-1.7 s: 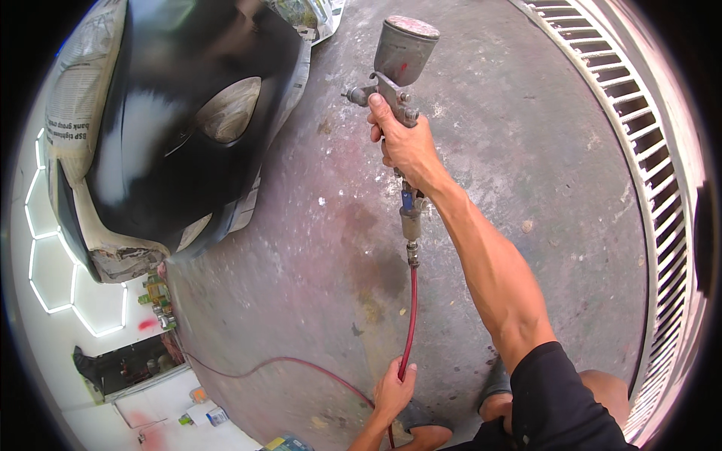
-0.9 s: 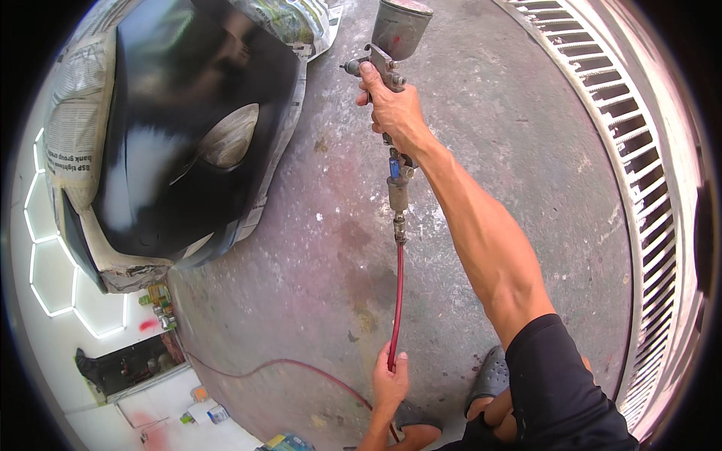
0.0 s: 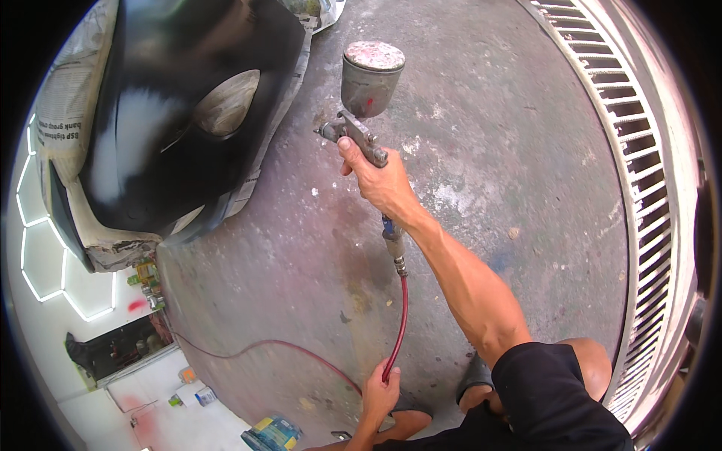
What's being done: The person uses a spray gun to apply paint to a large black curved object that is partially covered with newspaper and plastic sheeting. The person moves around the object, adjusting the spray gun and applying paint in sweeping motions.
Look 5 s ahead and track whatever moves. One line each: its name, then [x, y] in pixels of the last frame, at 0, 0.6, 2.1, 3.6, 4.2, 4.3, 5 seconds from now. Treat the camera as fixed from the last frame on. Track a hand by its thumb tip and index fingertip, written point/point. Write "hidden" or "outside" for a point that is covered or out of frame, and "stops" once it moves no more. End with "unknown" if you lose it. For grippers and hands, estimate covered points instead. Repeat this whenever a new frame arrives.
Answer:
metal spray gun with paint cup: [361, 133] [394, 43] [352, 124] [346, 105] [252, 206] [263, 196] [264, 199]
red air hose: [402, 329] [398, 295] [417, 327] [406, 323] [380, 333] [369, 331] [367, 339]
left hand: [397, 368]/[389, 360] [401, 334]/[392, 322] [410, 366]/[403, 355] [404, 365]/[395, 355] [394, 368]/[379, 356] [388, 366]/[370, 353] [390, 375]/[378, 361]
right hand: [340, 136]/[349, 171] [367, 41]/[369, 69] [325, 131]/[344, 159] [312, 114]/[329, 141] [230, 230]/[246, 223] [244, 216]/[256, 219] [240, 219]/[257, 226]

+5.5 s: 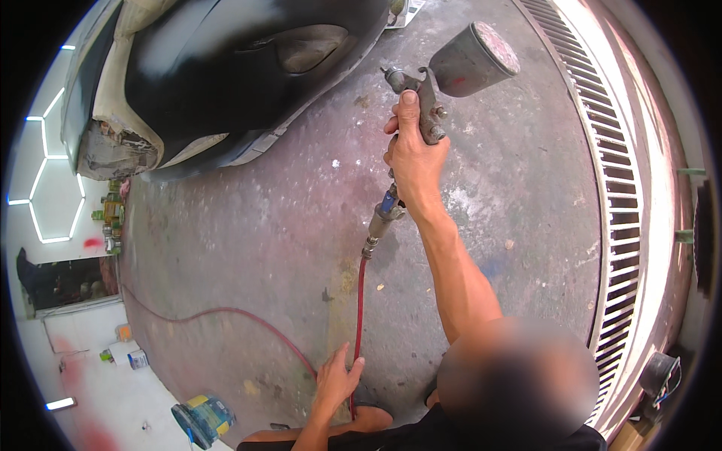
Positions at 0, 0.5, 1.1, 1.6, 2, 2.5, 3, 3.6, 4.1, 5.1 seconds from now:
metal spray gun with paint cup: [426, 101] [383, 120] [336, 145] [411, 187] [471, 240] [380, 194] [358, 153] [420, 136] [447, 179] [506, 80]
red air hose: [360, 321] [367, 333] [300, 315] [311, 314] [246, 321] [334, 366] [373, 291] [382, 267] [327, 329] [530, 274]
left hand: [361, 360]/[344, 345] [371, 379]/[363, 381] [297, 362]/[289, 362] [290, 352]/[289, 352] [310, 340]/[317, 329] [325, 219]/[313, 205] [319, 230]/[307, 217] [318, 229]/[309, 216] [327, 226]/[317, 213] [331, 229]/[320, 217]
right hand: [407, 95]/[395, 116] [359, 117]/[354, 138] [296, 141]/[298, 147] [364, 172]/[371, 164] [422, 231]/[426, 233] [360, 194]/[357, 204] [344, 151]/[340, 182] [407, 126]/[385, 148] [416, 167]/[409, 188] [491, 90]/[511, 107]

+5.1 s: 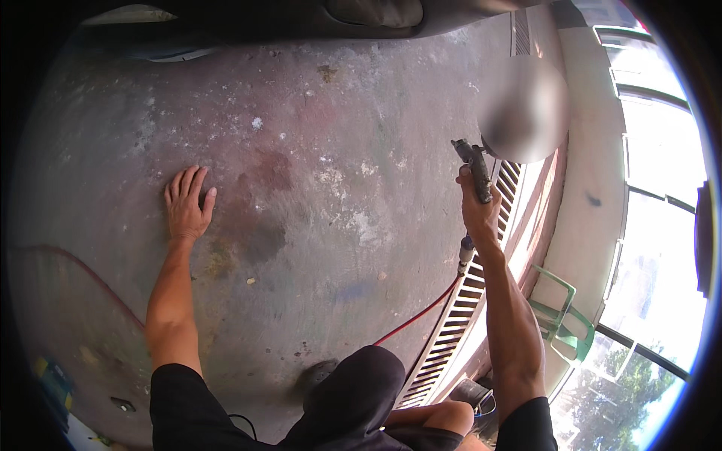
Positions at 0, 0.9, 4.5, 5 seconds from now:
metal spray gun with paint cup: [479, 169] [471, 141] [402, 78] [384, 103]
red air hose: [412, 320] [414, 307] [445, 276] [431, 296]
left hand: [208, 190]/[201, 169] [235, 262]/[210, 253] [240, 256]/[210, 251] [245, 256]/[213, 250]
right hand: [464, 169]/[462, 185] [456, 152]/[460, 146] [389, 94]/[396, 84] [368, 115]/[376, 105]

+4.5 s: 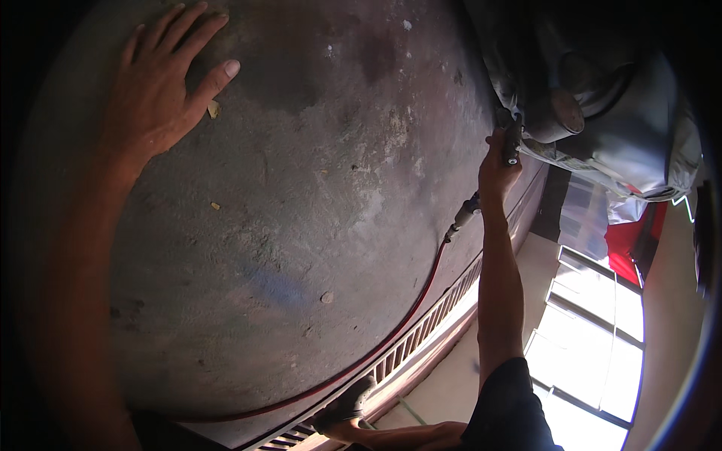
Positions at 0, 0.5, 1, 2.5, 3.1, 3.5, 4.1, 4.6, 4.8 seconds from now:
metal spray gun with paint cup: [514, 135] [502, 132] [509, 121] [525, 89] [529, 120] [618, 213] [506, 111] [511, 90] [514, 90]
red air hose: [378, 352] [361, 366] [357, 361] [356, 343] [305, 410] [300, 434] [359, 355] [361, 337] [364, 336]
left hand: [223, 66]/[215, 16] [230, 70]/[218, 21] [239, 69]/[226, 19] [242, 73]/[227, 26] [238, 74]/[226, 28] [229, 74]/[218, 29] [232, 66]/[217, 26] [228, 70]/[218, 26] [226, 71]/[221, 24]
right hand: [496, 134]/[497, 136] [484, 125]/[487, 128] [493, 114]/[502, 122] [499, 70]/[488, 83] [513, 105]/[479, 110] [622, 178]/[590, 170] [486, 107]/[491, 117] [490, 77]/[500, 88] [495, 76]/[503, 87]

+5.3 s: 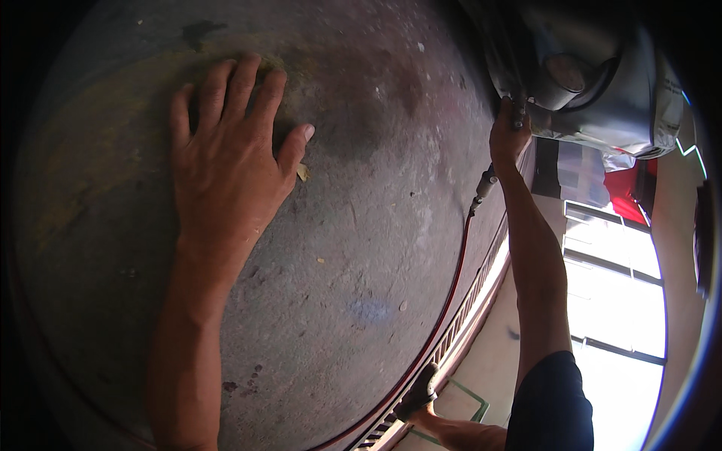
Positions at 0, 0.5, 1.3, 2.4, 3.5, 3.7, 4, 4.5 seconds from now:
metal spray gun with paint cup: [520, 107] [518, 71] [693, 219] [577, 218] [509, 134] [514, 143] [512, 137] [504, 123]
red air hose: [438, 327] [435, 316] outside [464, 431] [399, 335] [370, 367] [361, 353] [430, 272]
left hand: [300, 124]/[274, 78] [300, 125]/[274, 78] [377, 361]/[351, 293] [98, 305]/[73, 266] [231, 85]/[185, 48] [239, 86]/[195, 46] [239, 86]/[194, 46] [216, 70]/[178, 36]
right hand: [506, 98]/[509, 106] [498, 62]/[505, 68] [697, 205]/[681, 189] [589, 210]/[562, 196] [522, 122]/[491, 111] [528, 130]/[497, 119] [523, 123]/[494, 113] [517, 115]/[497, 110]

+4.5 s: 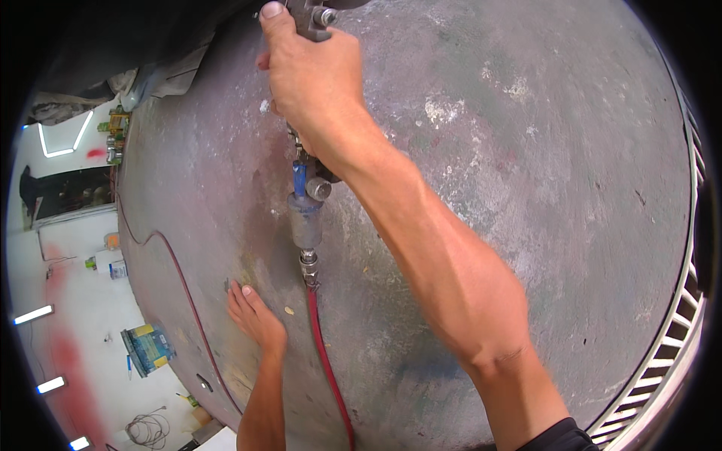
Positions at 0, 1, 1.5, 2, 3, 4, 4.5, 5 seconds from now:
metal spray gun with paint cup: [307, 20] outside outside outside outside outside [383, 21] outside
red air hose: [328, 372] [386, 354] [407, 322] [391, 322] [441, 286] [389, 322] [380, 285] [367, 331]
right hand: [274, 10]/[273, 58] outside/[300, 36] outside outside outside outside/[308, 12] outside outside/[294, 24]

